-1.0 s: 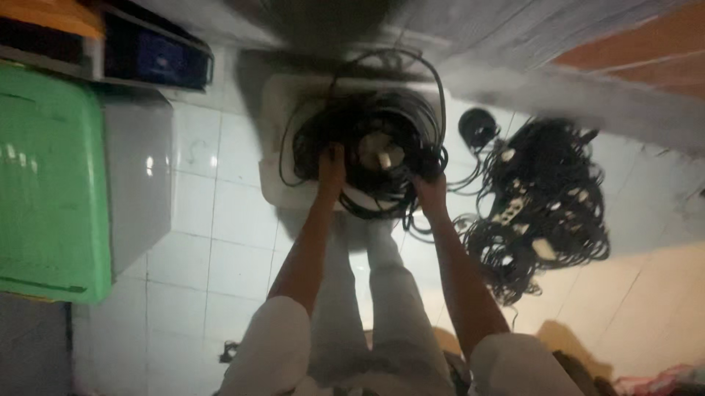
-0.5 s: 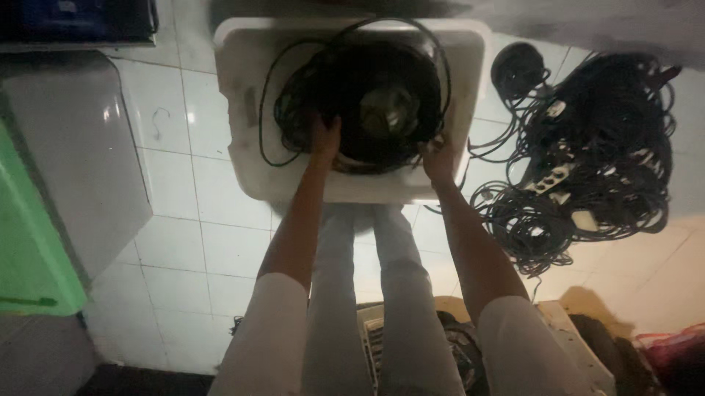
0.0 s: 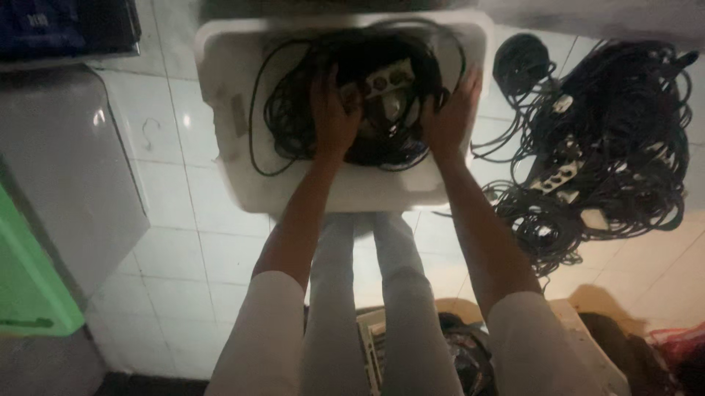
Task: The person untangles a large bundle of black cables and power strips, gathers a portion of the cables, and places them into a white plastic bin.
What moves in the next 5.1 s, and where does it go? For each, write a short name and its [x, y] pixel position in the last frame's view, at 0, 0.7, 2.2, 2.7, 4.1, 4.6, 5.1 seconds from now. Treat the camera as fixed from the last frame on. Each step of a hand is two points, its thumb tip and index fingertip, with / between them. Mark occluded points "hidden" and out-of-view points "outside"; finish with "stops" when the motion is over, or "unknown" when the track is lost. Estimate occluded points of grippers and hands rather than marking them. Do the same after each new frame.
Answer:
coiled black extension cable with white power strip: [381, 101] [367, 133] [411, 159] stops
left hand: [357, 95]/[333, 63] [354, 136]/[344, 101] outside unknown
right hand: [433, 96]/[472, 70] [379, 147]/[394, 121] outside/[599, 331] outside outside outside outside

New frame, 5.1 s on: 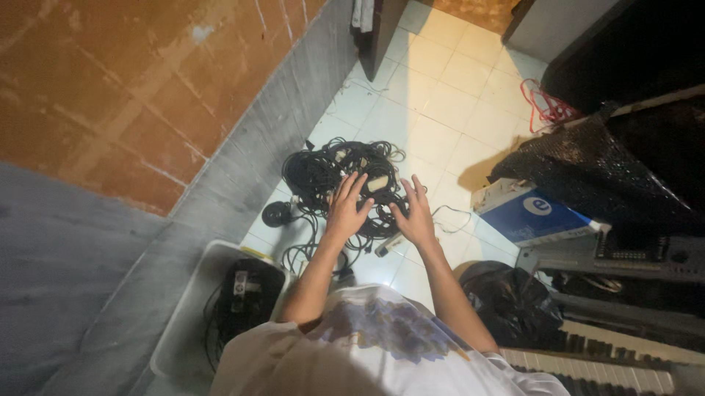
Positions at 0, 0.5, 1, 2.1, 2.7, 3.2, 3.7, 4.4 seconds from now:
left hand: [372, 202]/[364, 175] [367, 164]/[363, 137] [374, 130]/[363, 103] [342, 147]/[332, 125] [346, 195]/[337, 184] [344, 203]/[338, 191] [342, 206]/[339, 197] [333, 194]/[331, 194]
right hand: [391, 206]/[403, 179] [395, 164]/[403, 138] [394, 120]/[401, 91] [358, 134]/[361, 116] [359, 184]/[361, 171] [352, 198]/[350, 187] [344, 204]/[350, 202] [339, 186]/[346, 190]

